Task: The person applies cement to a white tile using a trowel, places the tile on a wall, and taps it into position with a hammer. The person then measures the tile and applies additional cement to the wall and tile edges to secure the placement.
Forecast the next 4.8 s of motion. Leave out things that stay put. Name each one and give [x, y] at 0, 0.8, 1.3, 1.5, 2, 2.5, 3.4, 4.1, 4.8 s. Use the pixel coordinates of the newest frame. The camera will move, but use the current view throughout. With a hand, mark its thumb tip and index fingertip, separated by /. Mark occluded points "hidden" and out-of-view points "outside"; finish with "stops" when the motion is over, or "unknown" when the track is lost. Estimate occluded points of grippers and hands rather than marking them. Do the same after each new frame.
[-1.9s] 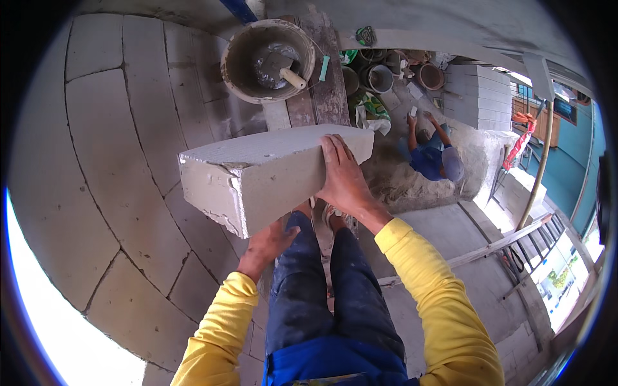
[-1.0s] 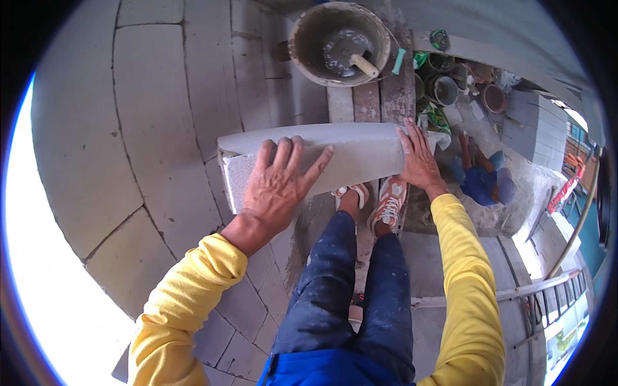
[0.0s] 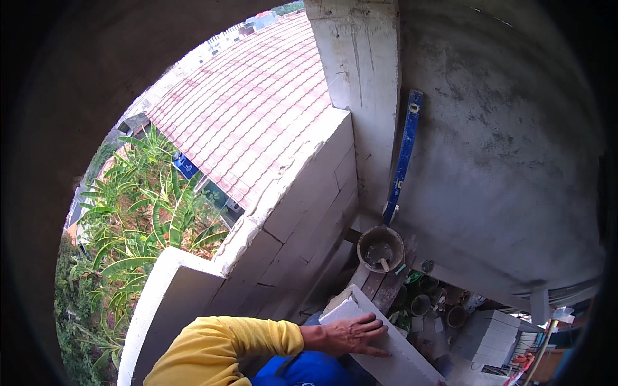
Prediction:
white concrete block: [384, 345] [321, 245] [245, 126] [219, 133] [227, 167] [246, 181] [253, 189] [254, 187] [266, 178]
left hand: [361, 346]/[392, 353] [237, 276]/[272, 256] [166, 203]/[158, 145] [169, 201]/[163, 147] [202, 206]/[195, 160] [219, 224]/[211, 183] [220, 239]/[212, 197] [217, 242]/[211, 201] [211, 226]/[208, 206]
right hand: outside/[438, 382] [447, 267]/[460, 199] unknown

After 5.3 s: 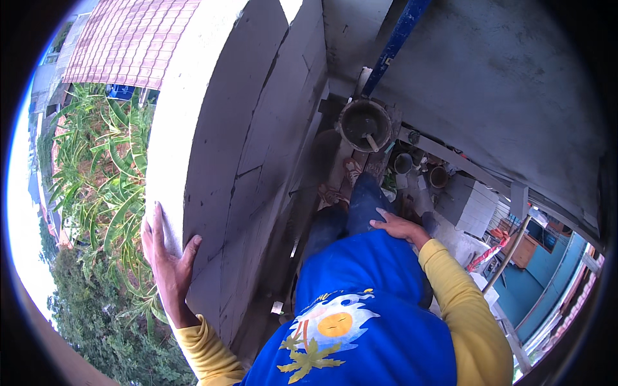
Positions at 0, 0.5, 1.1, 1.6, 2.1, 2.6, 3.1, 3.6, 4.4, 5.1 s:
wooden-handled hammer: hidden hidden hidden hidden hidden [340, 253] [395, 215] [348, 161] [136, 243] [129, 247]
left hand: [202, 237]/[154, 203] [190, 241]/[135, 218] [174, 230]/[120, 215] unknown
right hand: [372, 223]/[380, 208] [365, 233]/[375, 214] [333, 239]/[334, 233] [305, 253]/[303, 251] [313, 274]/[314, 276] [339, 249]/[339, 251] [385, 230]/[392, 225] [337, 186]/[341, 165] [159, 244]/[127, 228] [143, 254]/[114, 236]

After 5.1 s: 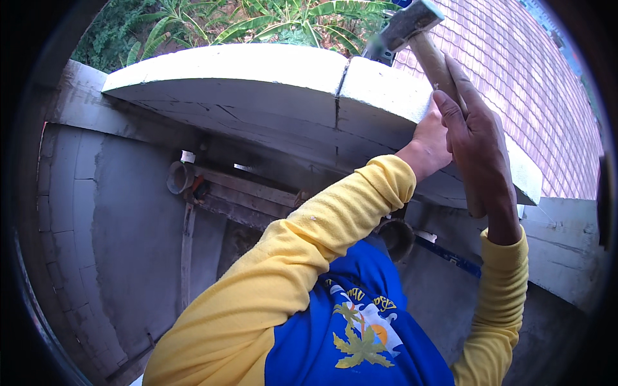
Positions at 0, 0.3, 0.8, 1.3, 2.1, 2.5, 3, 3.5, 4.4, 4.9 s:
wooden-handled hammer: [439, 75] [419, 88] [441, 101] [472, 250] [505, 228] [504, 225] [504, 226] [503, 224] [510, 225] [486, 237]
left hand: [470, 137]/[472, 116] [465, 147]/[467, 127] [463, 153]/[466, 132] [444, 153]/[472, 122] [440, 150]/[470, 120] [439, 151]/[471, 121] [452, 152]/[468, 121] [432, 148]/[460, 118] [423, 142]/[462, 118] [426, 142]/[463, 120]
right hand: [439, 96]/[447, 59] [419, 108]/[427, 80] [432, 114]/[445, 86] [468, 240]/[474, 241] [503, 219]/[506, 219] [500, 219]/[502, 217] [499, 218]/[503, 215] [497, 218]/[502, 214] [506, 215]/[509, 213] [482, 232]/[489, 232]

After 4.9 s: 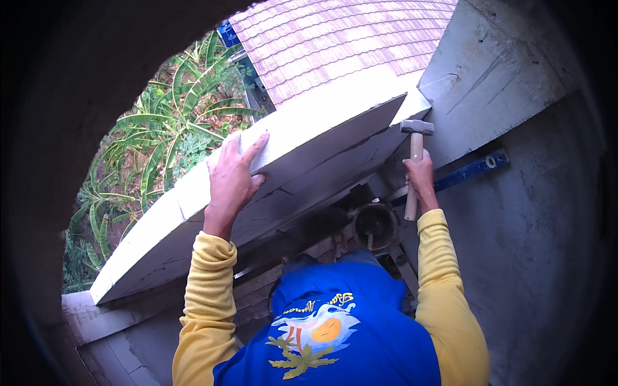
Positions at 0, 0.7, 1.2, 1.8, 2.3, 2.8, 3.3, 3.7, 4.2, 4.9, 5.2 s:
wooden-handled hammer: [415, 159] [405, 239] [398, 233] [391, 235] [368, 227] [241, 182] [229, 177] [229, 182] [229, 181] [223, 180] [228, 182]
left hand: [264, 178]/[267, 134] [279, 193]/[267, 171] [181, 199]/[166, 186] [182, 208]/[175, 190] [190, 191]/[176, 175] [194, 190]/[185, 178] [193, 189]/[186, 180] [192, 189]/[184, 179] [189, 196]/[184, 185] [198, 217]/[192, 196] [199, 218]/[191, 197]
right hand: [406, 161]/[415, 152] [395, 249]/[402, 237] [388, 242]/[396, 228] [384, 246]/[392, 230] [359, 234]/[365, 211] [245, 197]/[236, 157] [232, 193]/[222, 156] [236, 196]/[224, 165] [236, 196]/[225, 166] [228, 194]/[217, 159] [240, 197]/[226, 165]

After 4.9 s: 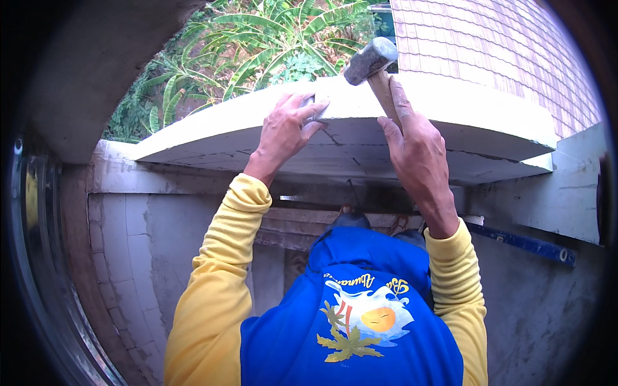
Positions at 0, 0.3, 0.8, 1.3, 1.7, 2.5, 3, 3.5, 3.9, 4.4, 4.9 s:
wooden-handled hammer: [390, 104] [387, 110] [427, 239] [435, 253] [455, 231] [488, 135] [488, 135] [465, 212] [412, 259] [357, 269] [394, 239]
left hand: [320, 125]/[328, 101] [320, 126]/[326, 101] [326, 125]/[326, 101] [360, 111]/[364, 101] [394, 132]/[405, 93] [408, 124]/[430, 92] [409, 125]/[430, 92] [410, 123]/[429, 90] [412, 125]/[421, 86] [357, 198]/[351, 192] [320, 234]/[327, 217]
right hand: [386, 121]/[395, 81] [389, 131]/[395, 93] [418, 243]/[426, 226] [428, 256]/[438, 242] [448, 228]/[461, 213] [482, 140]/[500, 124] [483, 138]/[502, 123] [454, 205]/[474, 193] [403, 258]/[418, 256] [351, 269]/[362, 272] [387, 241]/[396, 240]

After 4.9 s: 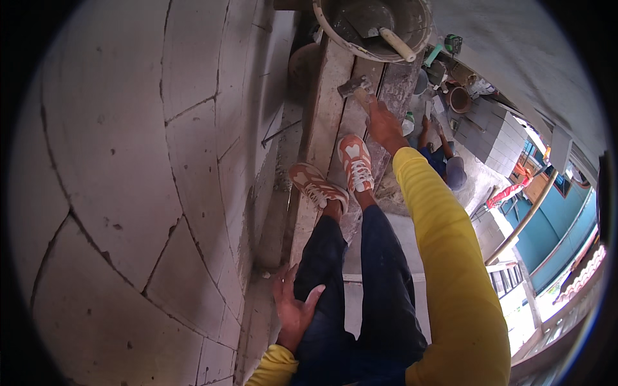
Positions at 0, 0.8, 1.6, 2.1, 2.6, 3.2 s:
green and black tape measure: [453, 43] [453, 43] [452, 46] [452, 74] [396, 246] outside
wooden-handled trowel: [385, 35] [378, 40] [379, 45] stops
left hand: [324, 289]/[297, 268] [326, 274]/[307, 257] [251, 192]/[249, 202] [275, 140]/[258, 124] [398, 241]/[383, 199] [300, 385]/[288, 343]
right hand: [371, 120]/[372, 101] [386, 46]/[387, 47] [444, 53]/[458, 49] [443, 71]/[454, 70] [404, 247]/[399, 223] unknown

